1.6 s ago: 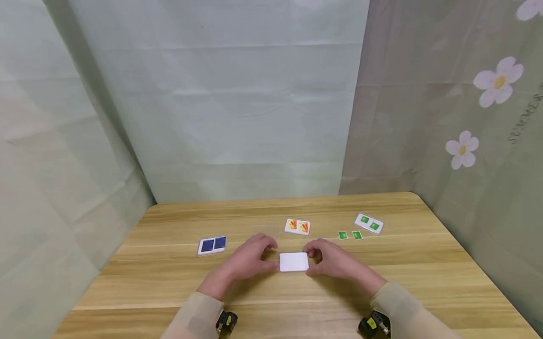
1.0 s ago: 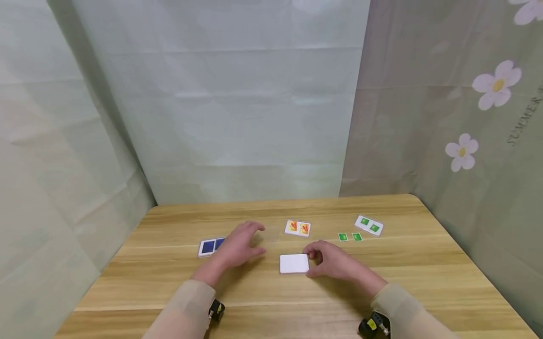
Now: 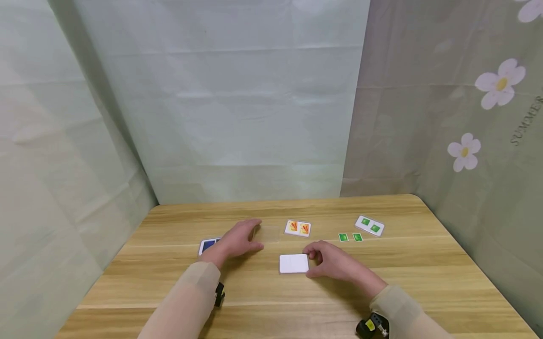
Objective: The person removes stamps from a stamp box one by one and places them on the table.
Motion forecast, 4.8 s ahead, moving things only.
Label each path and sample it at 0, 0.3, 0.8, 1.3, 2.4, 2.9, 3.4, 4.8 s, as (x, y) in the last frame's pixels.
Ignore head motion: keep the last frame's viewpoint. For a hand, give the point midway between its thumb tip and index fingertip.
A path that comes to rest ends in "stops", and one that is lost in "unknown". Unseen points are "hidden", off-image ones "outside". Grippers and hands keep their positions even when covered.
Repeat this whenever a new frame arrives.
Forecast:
clear plastic lid: (267, 234) (268, 233) (269, 236) (279, 242) (294, 260) stops
left hand: (253, 233) (253, 233) (255, 236) (265, 240) (279, 263) stops

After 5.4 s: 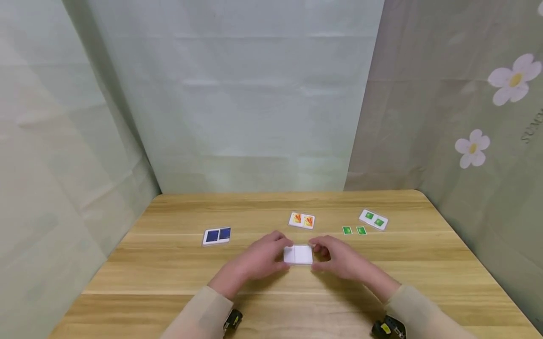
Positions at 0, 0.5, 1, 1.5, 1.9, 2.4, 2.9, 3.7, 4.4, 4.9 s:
empty white stamp box: (299, 255) (298, 254) (292, 251) (278, 241) (269, 232) (262, 221) (256, 214) stops
clear plastic lid: (299, 254) (298, 253) (292, 250) (278, 241) (269, 231) (262, 220) (256, 213) stops
left hand: (282, 258) (284, 279) (279, 277) (266, 264) (258, 249) (250, 235) (245, 227) (244, 226) (267, 230) (284, 233)
right hand: (301, 258) (302, 278) (294, 276) (278, 263) (268, 252) (259, 238) (253, 230) (251, 229) (285, 234) (299, 238)

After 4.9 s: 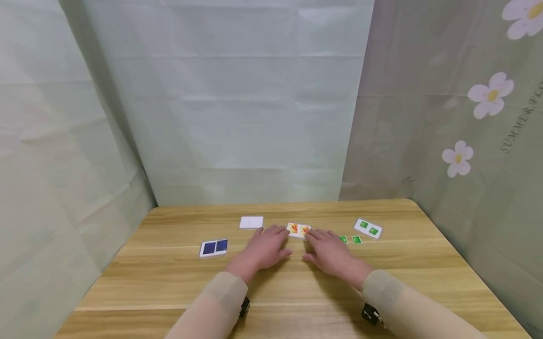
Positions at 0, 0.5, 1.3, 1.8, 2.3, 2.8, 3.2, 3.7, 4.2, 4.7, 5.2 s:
white box with orange stamps: (299, 231) (298, 231) (296, 239) (295, 248) (294, 256) (293, 261) stops
clear plastic lid: (299, 230) (298, 230) (297, 238) (295, 247) (294, 255) (293, 260) stops
orange and yellow stamp: (305, 231) (305, 231) (303, 238) (301, 247) (301, 255) (300, 259) (300, 260) stops
left hand: (281, 242) (283, 245) (282, 258) (280, 270) (279, 283) (279, 289) (280, 284) (280, 269) stops
right hand: (296, 247) (296, 249) (296, 257) (296, 266) (297, 275) (298, 280) (299, 272) (293, 264) stops

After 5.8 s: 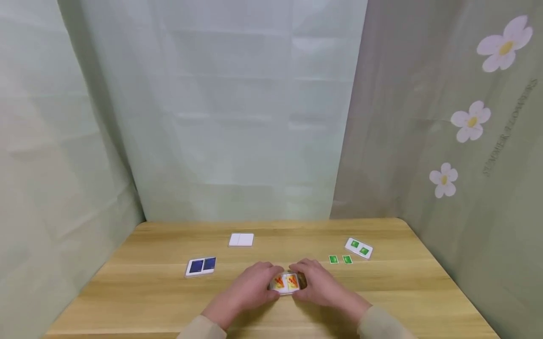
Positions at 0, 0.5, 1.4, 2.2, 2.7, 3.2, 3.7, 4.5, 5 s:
clear plastic lid: (285, 282) (286, 281) (286, 279) (286, 277) (287, 277) (286, 275) (272, 262) (262, 256) (262, 256)
left hand: (272, 285) (272, 284) (272, 282) (272, 280) (272, 281) (272, 280) (257, 266) (247, 260) (247, 261)

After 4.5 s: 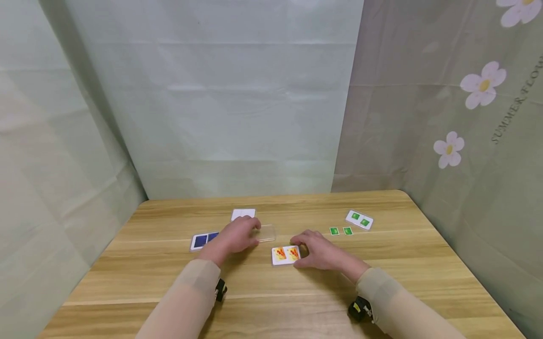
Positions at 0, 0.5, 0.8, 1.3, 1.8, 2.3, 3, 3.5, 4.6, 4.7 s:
left hand: (249, 237) (249, 237) (254, 235) (264, 243) (266, 253) (266, 256) stops
right hand: (283, 255) (283, 255) (283, 255) (283, 255) (283, 255) (283, 255) (282, 255) (283, 251) (286, 247) (288, 245)

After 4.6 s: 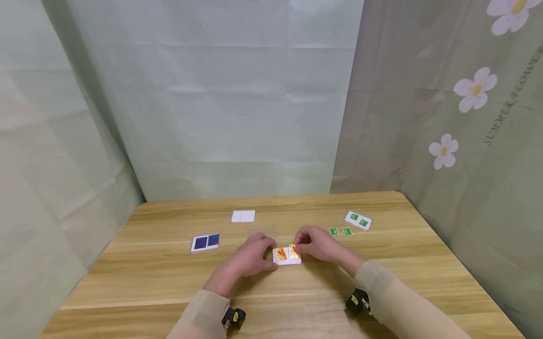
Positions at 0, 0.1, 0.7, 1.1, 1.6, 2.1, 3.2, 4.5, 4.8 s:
orange and yellow stamp: (294, 251) (295, 249) (310, 245) (325, 244) (340, 246) stops
right hand: (288, 247) (289, 245) (304, 241) (319, 240) (333, 242) (333, 243) (330, 243) (280, 247) (276, 249)

